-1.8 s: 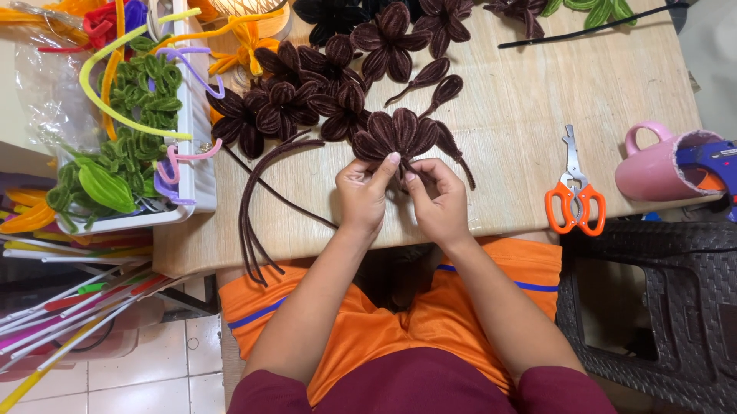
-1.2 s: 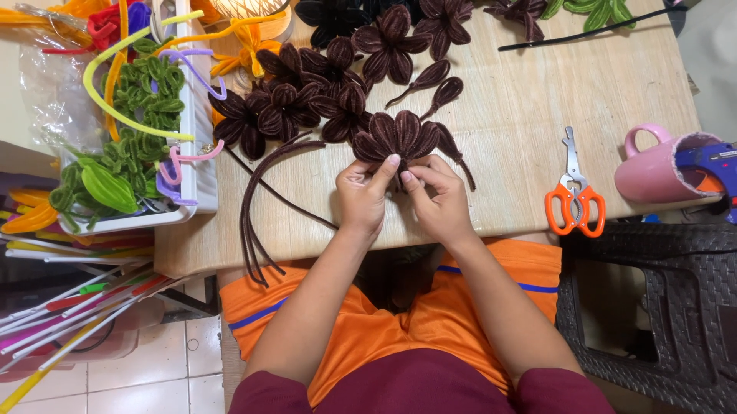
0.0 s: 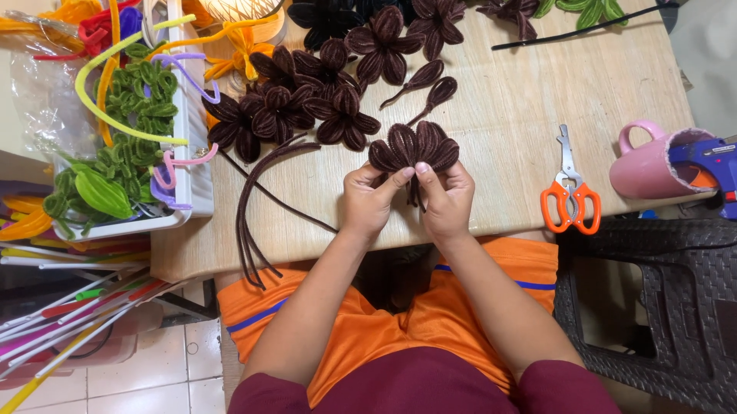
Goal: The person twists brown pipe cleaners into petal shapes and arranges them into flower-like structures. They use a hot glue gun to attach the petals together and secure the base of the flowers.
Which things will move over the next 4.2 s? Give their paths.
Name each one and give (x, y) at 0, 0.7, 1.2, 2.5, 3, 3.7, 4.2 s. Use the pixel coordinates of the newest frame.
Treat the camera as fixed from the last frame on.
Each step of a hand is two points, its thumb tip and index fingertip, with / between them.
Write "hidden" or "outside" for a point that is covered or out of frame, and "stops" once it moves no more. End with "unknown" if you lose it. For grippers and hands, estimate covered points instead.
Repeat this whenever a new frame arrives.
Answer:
left hand: (420, 171)/(412, 160) (418, 166)/(410, 163) (415, 169)/(409, 163) (418, 168)/(401, 190) (415, 163)/(402, 185) (410, 165)/(403, 173) (409, 161)/(402, 173)
right hand: (420, 163)/(423, 157) (421, 162)/(424, 155) (419, 161)/(421, 153) (417, 164)/(418, 162) (415, 165)/(416, 169) (409, 161)/(413, 174) (407, 162)/(411, 175)

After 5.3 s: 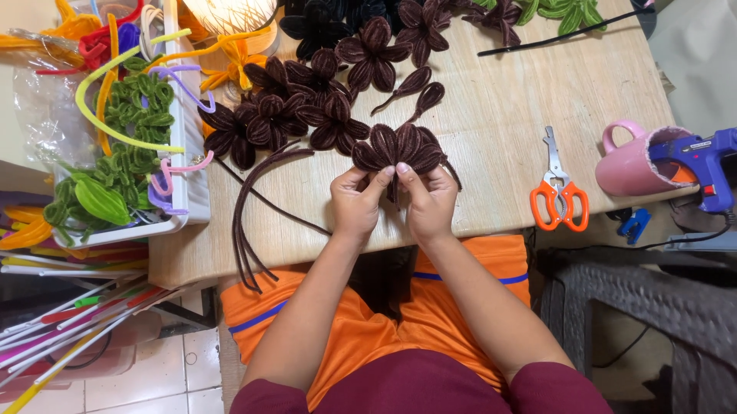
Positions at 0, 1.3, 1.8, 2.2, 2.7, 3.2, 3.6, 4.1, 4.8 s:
fan-shaped bunch of brown pipe cleaner petals: (396, 149) (396, 150) (397, 149) (396, 148) (394, 148) (417, 139) (447, 126) (391, 144) (483, 107)
left hand: (398, 164)/(390, 180) (397, 168)/(392, 174) (399, 166)/(396, 171) (397, 164)/(394, 162) (396, 163)/(392, 160) (408, 172)/(397, 157) (412, 174)/(405, 154) (392, 162)/(387, 161) (419, 180)/(408, 147)
right hand: (399, 164)/(403, 174) (398, 166)/(402, 176) (400, 164)/(404, 173) (398, 163)/(400, 175) (395, 164)/(399, 175) (424, 146)/(425, 147) (451, 131)/(452, 131) (395, 176)/(393, 176) (479, 132)/(469, 153)

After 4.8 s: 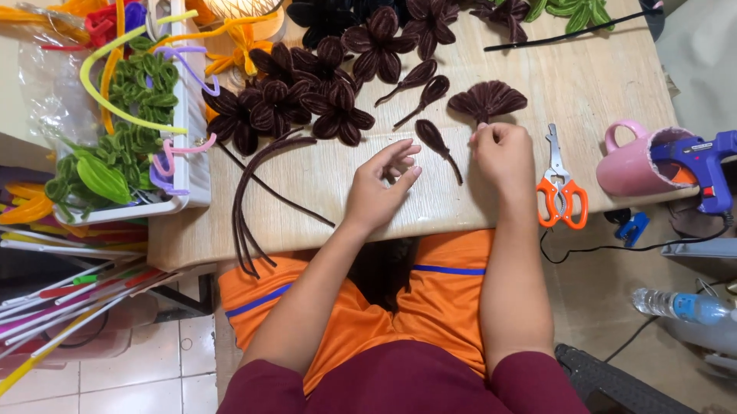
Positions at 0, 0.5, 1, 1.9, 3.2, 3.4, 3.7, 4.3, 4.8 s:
blue hot glue gun: (699, 158) (699, 158) (706, 158) (622, 216) (504, 189) (492, 183) (473, 179) stops
single brown pipe cleaner petal: (433, 91) (433, 91) (433, 91) (433, 91) (394, 158) (399, 152) (401, 154) stops
left hand: (421, 172)/(411, 139) (427, 182)/(427, 158) (428, 183)/(429, 160) (437, 117)/(433, 105) (397, 171)/(393, 156) (403, 170)/(400, 159) (404, 169)/(402, 162) (405, 169)/(403, 157) (408, 172)/(406, 163)
right hand: (482, 127)/(471, 148) (654, 184)/(662, 185) (699, 162)/(723, 166) (600, 223)/(582, 216) (496, 198)/(475, 197) (486, 191)/(463, 197) (468, 189)/(449, 193) (467, 188)/(449, 195) (467, 190)/(450, 200)

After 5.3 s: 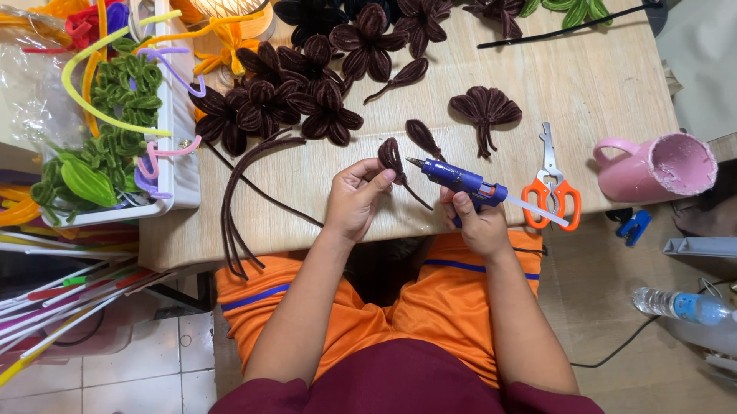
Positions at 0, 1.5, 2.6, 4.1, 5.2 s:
blue hot glue gun: (462, 182) (715, 178) (678, 157) stops
single brown pipe cleaner petal: (390, 156) (399, 167) (399, 166) (383, 160) (419, 134)
single brown pipe cleaner petal: (421, 137) (421, 137) (421, 137) hidden (492, 97)
left hand: (395, 172)/(393, 164) (401, 183)/(399, 177) (404, 181)/(400, 176) (389, 174)/(387, 169) (392, 177)/(375, 148)
right hand: (458, 190)/(442, 202) (697, 178)/(703, 182) (662, 160)/(677, 151) (389, 119)/(386, 93) (489, 120)/(491, 118)

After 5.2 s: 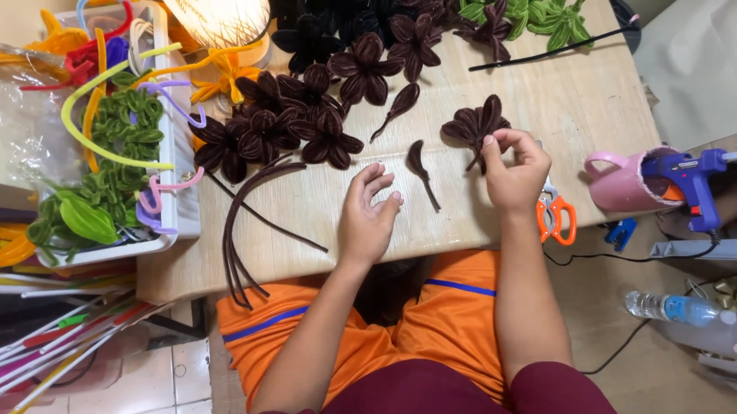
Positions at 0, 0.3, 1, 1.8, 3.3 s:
single brown pipe cleaner petal: (489, 118) (455, 145) (419, 185) (421, 189) (496, 128)
left hand: (397, 198)/(378, 170) (408, 198)/(409, 188) (404, 201)/(414, 211) (405, 194)/(411, 218) (413, 198)/(418, 190)
right hand: (487, 141)/(489, 139) (454, 165)/(453, 162) (397, 195)/(386, 188) (403, 188)/(393, 179) (503, 133)/(518, 128)

